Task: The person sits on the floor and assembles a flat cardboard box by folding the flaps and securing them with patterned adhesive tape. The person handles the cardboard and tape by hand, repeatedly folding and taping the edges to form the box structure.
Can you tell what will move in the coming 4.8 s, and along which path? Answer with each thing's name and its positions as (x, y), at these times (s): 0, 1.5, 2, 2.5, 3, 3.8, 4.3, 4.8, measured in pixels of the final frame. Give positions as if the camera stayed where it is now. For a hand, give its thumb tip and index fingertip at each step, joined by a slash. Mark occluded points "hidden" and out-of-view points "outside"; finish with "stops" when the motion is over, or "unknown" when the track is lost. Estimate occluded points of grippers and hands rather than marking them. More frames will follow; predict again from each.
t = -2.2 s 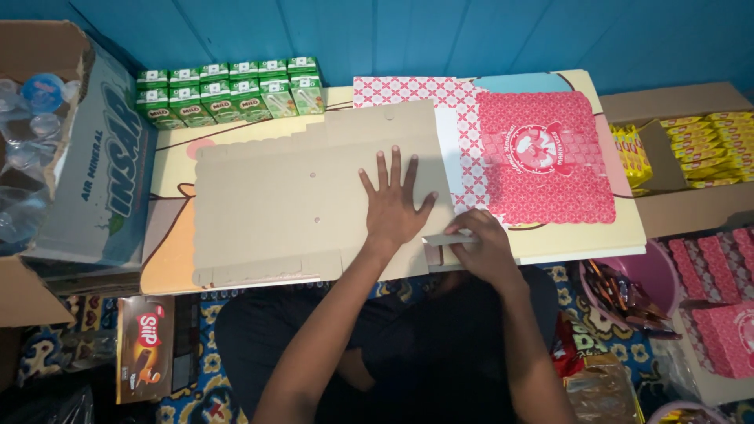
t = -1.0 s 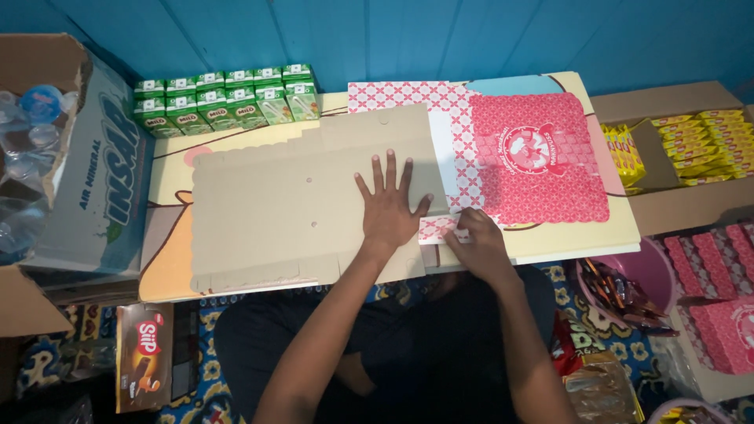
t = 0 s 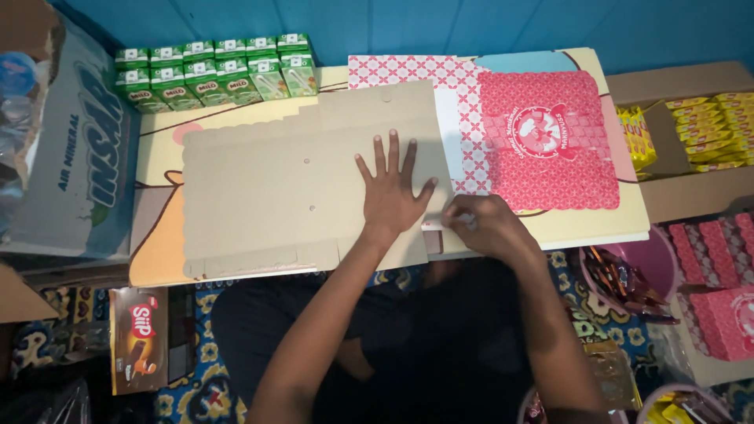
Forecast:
right hand: (447, 223)/(450, 210) (447, 224)/(446, 213) (446, 219)/(446, 203) (441, 216)/(444, 192) (457, 253)/(450, 238) (461, 243)/(453, 219) (455, 222)/(460, 206) (454, 221)/(458, 214)

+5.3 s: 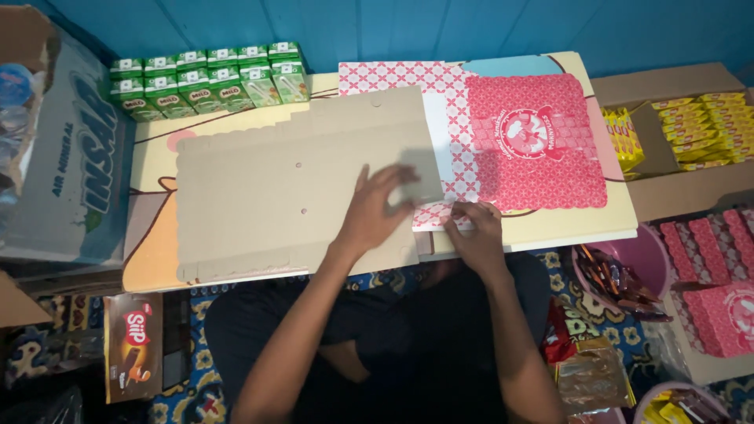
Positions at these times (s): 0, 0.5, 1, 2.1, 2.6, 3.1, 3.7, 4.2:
left hand: (422, 205)/(413, 179) (419, 222)/(413, 208) (420, 223)/(413, 208) (447, 258)/(438, 232) (434, 210)/(441, 192) (443, 256)/(435, 242) (429, 226)/(435, 216) (443, 255)/(436, 238)
right hand: (443, 219)/(452, 210) (442, 220)/(449, 208) (443, 221)/(449, 205) (471, 281)/(518, 257) stops

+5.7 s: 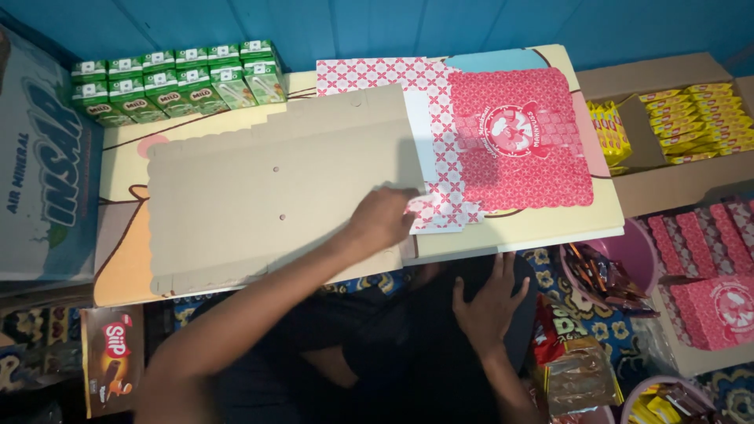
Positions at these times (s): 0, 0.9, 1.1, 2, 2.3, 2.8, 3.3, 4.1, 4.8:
left hand: (412, 217)/(417, 203) (411, 222)/(416, 203) (411, 223)/(415, 203) (362, 366)/(345, 329) (365, 369)/(339, 330) (361, 372)/(336, 331) (370, 389)/(354, 353) outside/(378, 409) (344, 401)/(344, 379)
right hand: (458, 280)/(504, 253) (458, 282)/(504, 256) (459, 281)/(503, 255) (434, 263)/(448, 233) (416, 245)/(406, 229) (413, 222)/(408, 212) (360, 329)/(359, 319) (365, 309)/(385, 308) (379, 365)/(385, 341)

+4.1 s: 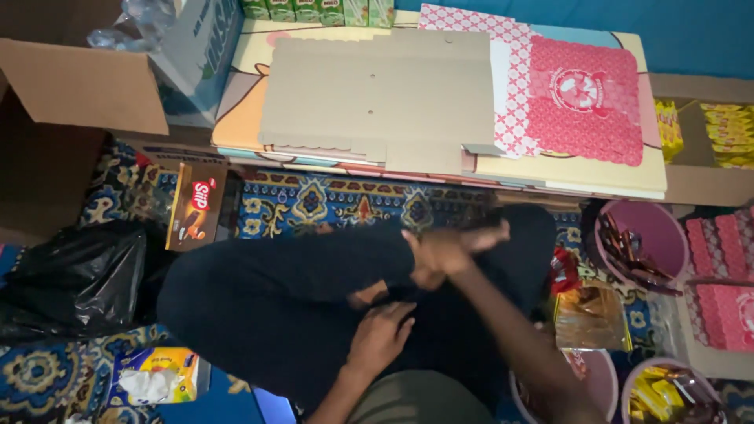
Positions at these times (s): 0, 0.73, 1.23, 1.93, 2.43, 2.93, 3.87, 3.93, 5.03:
left hand: (411, 322)/(413, 305) (388, 288)/(391, 274) (426, 205)/(429, 186) (440, 197)/(442, 161) (439, 199)/(441, 162) (439, 197)/(441, 162) (438, 197)/(441, 161) (436, 197)/(440, 161) (407, 195)/(409, 152)
right hand: (411, 242)/(427, 249) (416, 284)/(424, 269) (486, 192)/(488, 164) (479, 161)/(477, 153) (490, 191)/(479, 170) (478, 163)/(485, 136) (478, 163)/(487, 137) (479, 163)/(486, 138) (443, 196)/(442, 161)

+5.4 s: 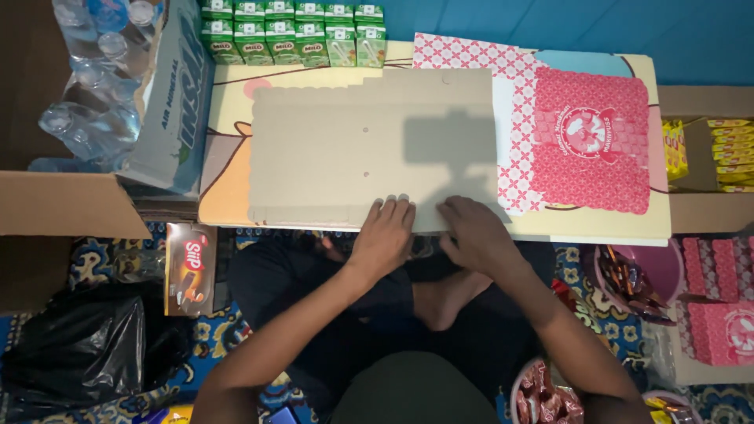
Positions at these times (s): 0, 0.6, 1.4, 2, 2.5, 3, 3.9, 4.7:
left hand: (407, 236)/(410, 203) (397, 224)/(408, 206) (395, 227)/(405, 209) (395, 214)/(405, 204) (395, 216)/(402, 209) (396, 217)/(409, 199) (395, 219)/(410, 200) (409, 233)/(416, 201)
right hand: (444, 237)/(442, 207) (450, 226)/(441, 209) (451, 225)/(440, 211) (448, 214)/(441, 206) (448, 212)/(442, 206) (448, 211)/(442, 207) (447, 215)/(442, 210) (435, 241)/(438, 208)

